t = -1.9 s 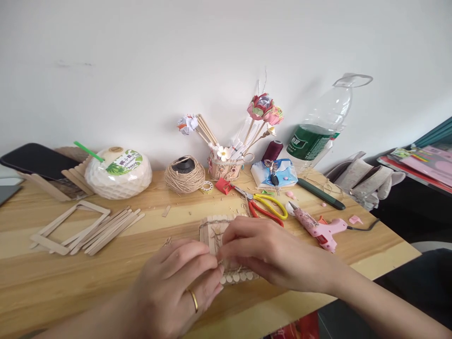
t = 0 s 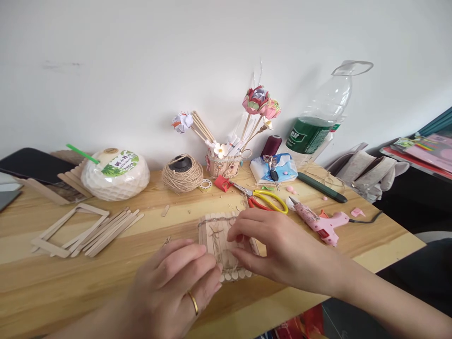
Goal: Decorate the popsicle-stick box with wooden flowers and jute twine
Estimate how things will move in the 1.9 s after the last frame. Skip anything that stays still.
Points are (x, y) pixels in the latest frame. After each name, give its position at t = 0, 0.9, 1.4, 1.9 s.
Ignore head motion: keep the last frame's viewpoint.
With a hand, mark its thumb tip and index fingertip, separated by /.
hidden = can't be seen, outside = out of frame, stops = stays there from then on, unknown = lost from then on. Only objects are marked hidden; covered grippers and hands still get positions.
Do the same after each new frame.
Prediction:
piece of jute twine: (222, 252) (221, 251) (217, 241) (213, 236)
right hand: (237, 248)/(233, 251) (229, 252)/(239, 261) (227, 245)/(238, 257) (228, 235)/(230, 242)

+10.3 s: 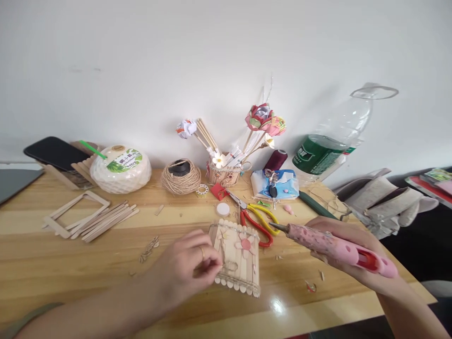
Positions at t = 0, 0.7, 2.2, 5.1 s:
pink hot glue gun: (338, 250) hidden (361, 288) (375, 271)
piece of jute twine: (229, 266) (273, 263) (275, 263) (274, 267)
left hand: (213, 257)/(218, 269) (260, 258)/(262, 270) (269, 257)/(265, 262) (268, 259)/(266, 265)

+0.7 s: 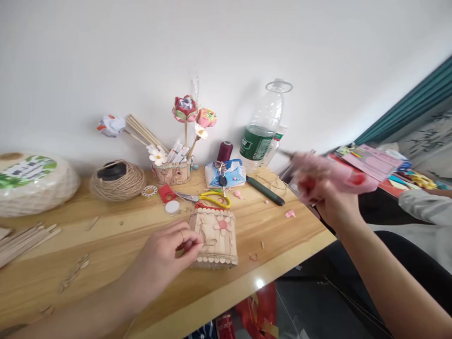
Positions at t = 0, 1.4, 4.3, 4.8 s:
pink hot glue gun: hidden (255, 238) (256, 220) (264, 221)
left hand: (195, 242)/(198, 252) (202, 238)/(202, 244) (200, 241)/(201, 247) (199, 243)/(199, 253)

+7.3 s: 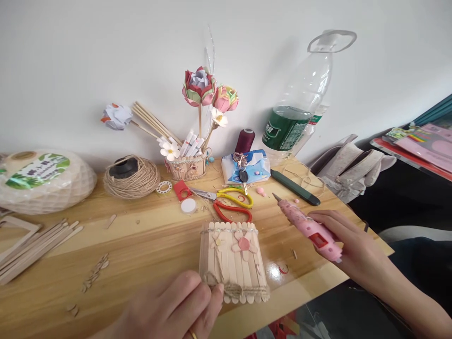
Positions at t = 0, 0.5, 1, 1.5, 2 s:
pink hot glue gun: (311, 231) (301, 222) (289, 235) stops
piece of jute twine: (228, 287) (228, 285) (231, 284) (229, 284) (228, 277)
right hand: (313, 237)/(305, 223) (304, 229)/(299, 219) (311, 245)/(288, 220) (244, 295)/(237, 301) (242, 266)/(244, 286)

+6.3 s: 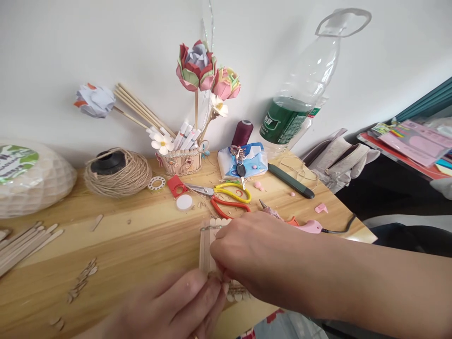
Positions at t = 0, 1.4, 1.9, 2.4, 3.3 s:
popsicle-stick box: (220, 258) (220, 258) (220, 258) (220, 258) (234, 261)
right hand: (239, 265)/(250, 278) (254, 294)/(230, 288) (276, 288)/(247, 292) (248, 295)/(228, 295) (271, 296)/(241, 295)

